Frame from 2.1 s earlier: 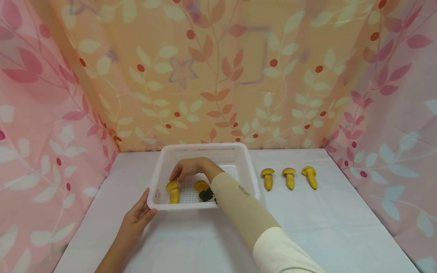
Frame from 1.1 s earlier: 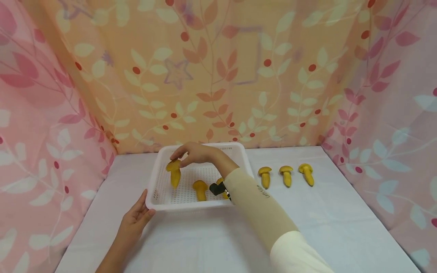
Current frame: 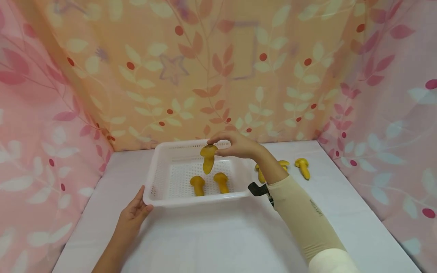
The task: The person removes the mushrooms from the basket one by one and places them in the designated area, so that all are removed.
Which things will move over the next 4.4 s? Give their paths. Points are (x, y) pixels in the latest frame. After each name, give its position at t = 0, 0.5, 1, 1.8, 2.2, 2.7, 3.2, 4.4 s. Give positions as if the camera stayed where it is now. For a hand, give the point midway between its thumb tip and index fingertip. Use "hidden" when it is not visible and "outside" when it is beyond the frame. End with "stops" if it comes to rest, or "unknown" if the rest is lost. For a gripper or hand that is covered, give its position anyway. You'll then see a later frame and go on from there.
yellow toy mushroom: (208, 159) (230, 159) (246, 166) (264, 181) (268, 185) (269, 191) (268, 196) (271, 196)
right hand: (210, 149) (233, 150) (250, 156) (268, 171) (272, 175) (271, 181) (269, 186) (245, 150)

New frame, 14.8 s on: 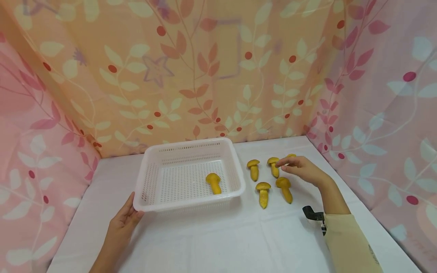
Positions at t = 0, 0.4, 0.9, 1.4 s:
right hand: (279, 167) (260, 151) (224, 143) (205, 155)

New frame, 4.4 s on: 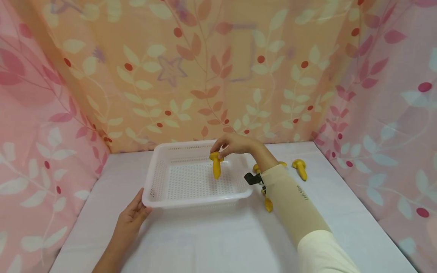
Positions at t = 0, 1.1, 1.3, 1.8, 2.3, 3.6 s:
yellow toy mushroom: (216, 164) (239, 160) (246, 161) (266, 165) (284, 173) (312, 188)
right hand: (213, 157) (239, 151) (246, 151) (267, 157) (286, 163) (309, 179)

